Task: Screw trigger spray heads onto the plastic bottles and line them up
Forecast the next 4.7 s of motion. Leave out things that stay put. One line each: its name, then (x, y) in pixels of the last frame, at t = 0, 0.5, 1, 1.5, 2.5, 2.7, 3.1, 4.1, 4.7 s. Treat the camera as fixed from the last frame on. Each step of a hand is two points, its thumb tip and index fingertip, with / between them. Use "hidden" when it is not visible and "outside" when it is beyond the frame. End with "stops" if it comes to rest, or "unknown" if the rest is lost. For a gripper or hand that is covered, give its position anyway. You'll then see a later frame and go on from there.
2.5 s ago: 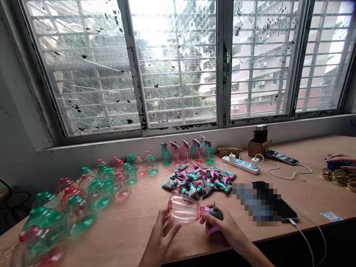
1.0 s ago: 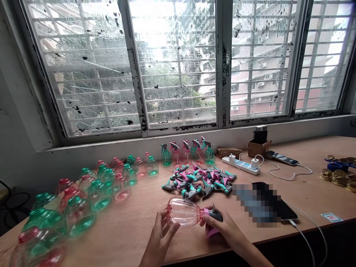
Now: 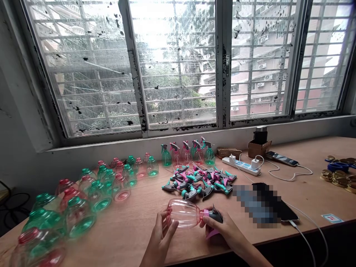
left hand: (176, 220)/(174, 215) (179, 224)/(175, 214) (179, 225)/(175, 215) (179, 226)/(175, 214) (177, 222)/(175, 214) (178, 225)/(174, 213) (175, 220)/(174, 211) (178, 224)/(174, 212) (180, 228)/(173, 218)

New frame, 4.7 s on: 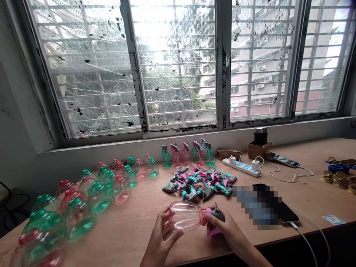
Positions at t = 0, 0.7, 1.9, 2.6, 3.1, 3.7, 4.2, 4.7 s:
pink translucent bottle: (186, 216) (187, 217) (186, 216) (186, 216) (187, 218) (188, 219) (189, 220) (186, 226)
left hand: (180, 229)/(173, 219) (183, 232)/(174, 220) (181, 233)/(172, 206) (181, 232)/(169, 203) (183, 233)/(168, 202) (181, 234)/(172, 204) (181, 237)/(170, 203) (182, 241)/(167, 203)
right hand: (207, 213)/(206, 214) (207, 211)/(206, 212) (206, 216)/(205, 221) (206, 217)/(205, 227) (207, 212)/(208, 225) (209, 210)/(208, 228) (210, 210)/(207, 229) (209, 216)/(206, 234)

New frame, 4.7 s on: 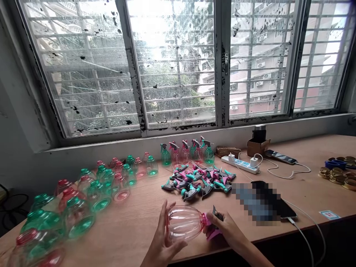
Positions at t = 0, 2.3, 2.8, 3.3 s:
pink translucent bottle: (185, 223) hidden (167, 158) (167, 158)
pink and gray spray head: (215, 221) hidden (166, 147) (166, 147)
right hand: (207, 214)/(205, 230) (206, 211)/(198, 227) stops

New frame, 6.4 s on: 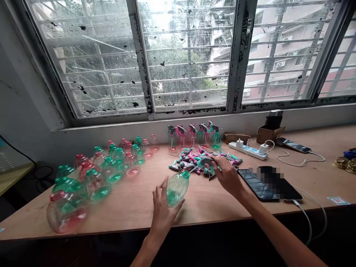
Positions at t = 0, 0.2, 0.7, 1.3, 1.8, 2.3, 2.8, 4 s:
green translucent bottle: (177, 189) (178, 190) (186, 192) (190, 197) (190, 195) (190, 195) (191, 197) (191, 198)
teal and gray spray head: (208, 163) (233, 156) (212, 177) (219, 199) (219, 201) stops
left hand: (181, 198)/(169, 176) (181, 198)/(169, 178) (189, 204)/(177, 180) (191, 208)/(181, 181) (188, 207)/(175, 179) (188, 208)/(173, 178) (187, 211)/(175, 179) (191, 214)/(180, 182)
right hand: (214, 163)/(209, 156) (240, 156)/(233, 149) (221, 177)/(215, 171) (210, 196)/(211, 193) (210, 196)/(211, 194) (210, 198)/(211, 195) stops

